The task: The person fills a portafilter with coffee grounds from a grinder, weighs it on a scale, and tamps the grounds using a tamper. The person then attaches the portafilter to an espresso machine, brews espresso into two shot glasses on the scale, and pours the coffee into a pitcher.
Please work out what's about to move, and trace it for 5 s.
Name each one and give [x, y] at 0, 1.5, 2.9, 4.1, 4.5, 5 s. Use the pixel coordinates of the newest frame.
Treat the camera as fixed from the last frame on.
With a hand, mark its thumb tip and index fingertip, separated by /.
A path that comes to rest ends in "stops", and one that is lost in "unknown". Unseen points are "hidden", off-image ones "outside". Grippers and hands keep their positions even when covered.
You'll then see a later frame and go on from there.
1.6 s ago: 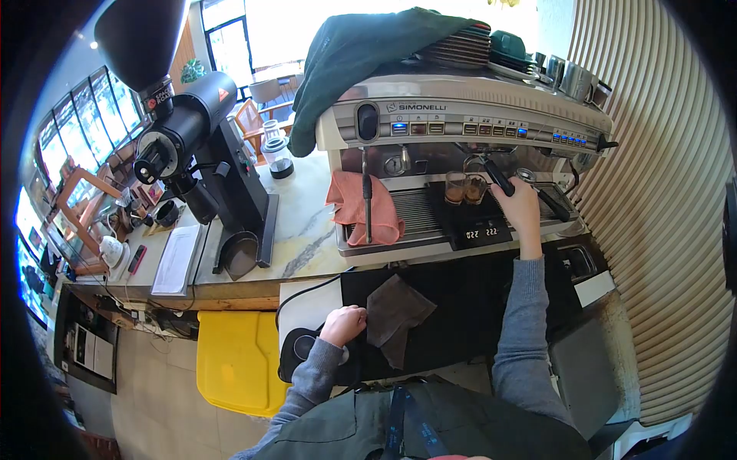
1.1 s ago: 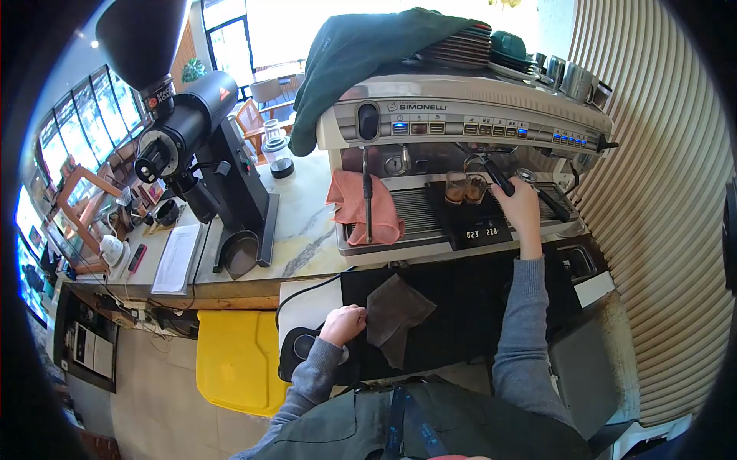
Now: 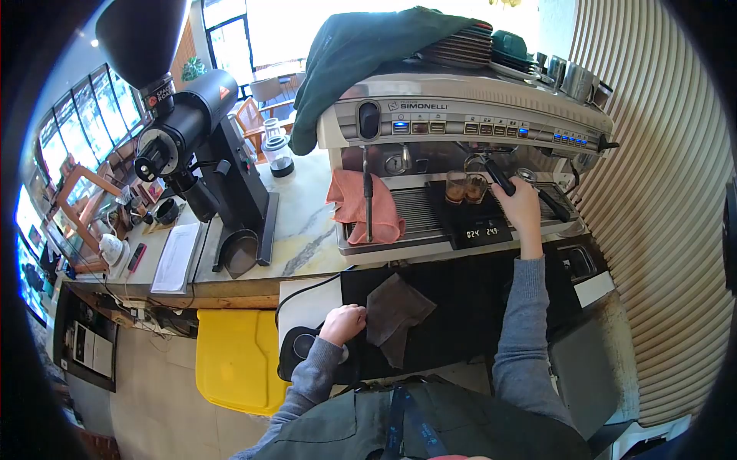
right hand: [495, 184]/[506, 185] [506, 176]/[508, 175] [490, 176]/[530, 132] stops

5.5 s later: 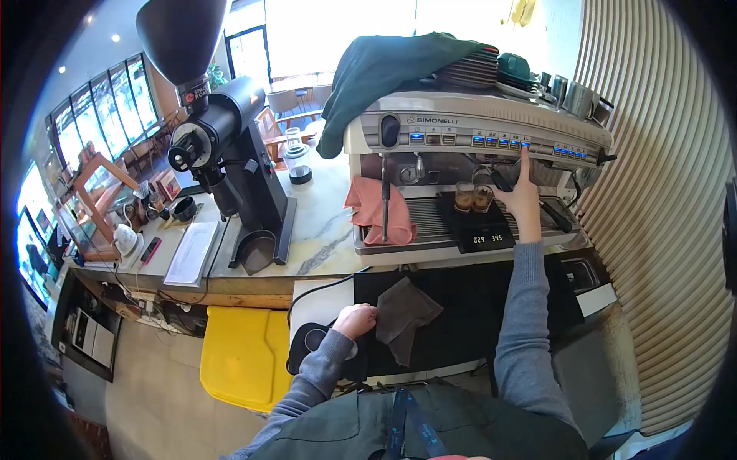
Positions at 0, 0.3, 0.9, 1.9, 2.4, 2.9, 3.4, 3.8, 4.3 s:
clear shot glass: [464, 197] [464, 197] [464, 197] [464, 197] [464, 197] [465, 198] [471, 188] [462, 208] [528, 273]
clear shot glass: [483, 198] [483, 198] [483, 198] [483, 198] [483, 198] [494, 195] [507, 186] [534, 208] [558, 269]
left hand: [373, 318]/[372, 317] [373, 318]/[372, 317] [373, 317]/[372, 317] [377, 308]/[374, 308] [456, 257]/[455, 251] [470, 207]/[453, 190] [477, 195]/[459, 184] [461, 217]/[446, 206] [513, 298]/[503, 277]
right hand: [491, 190]/[529, 148] [491, 180]/[530, 151] [504, 204]/[504, 202] [499, 192]/[511, 189] [498, 205]/[504, 188] [477, 206]/[479, 192] [486, 196]/[492, 186] [517, 220]/[525, 205] [553, 284]/[555, 265]

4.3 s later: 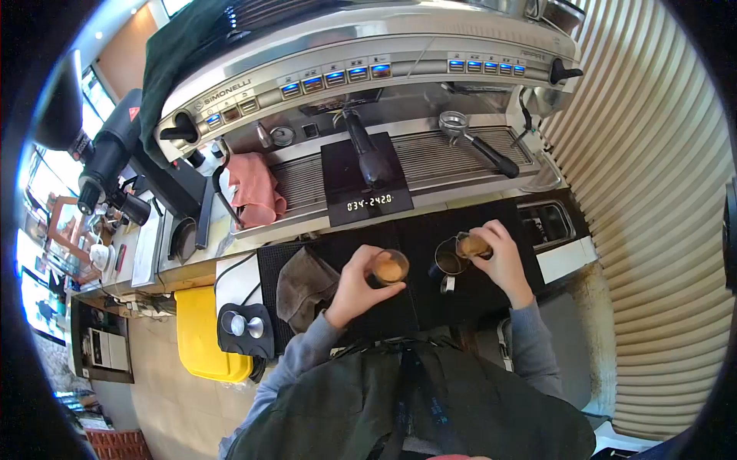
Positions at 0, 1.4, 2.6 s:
clear shot glass: [388, 268] [472, 254] [287, 353]
clear shot glass: [471, 245] [506, 249] hidden
left hand: [400, 284]/[385, 255] [442, 250]/[460, 236] [266, 408]/[265, 400]
right hand: [476, 259]/[477, 234] [495, 257]/[510, 242] [246, 358]/[246, 353]

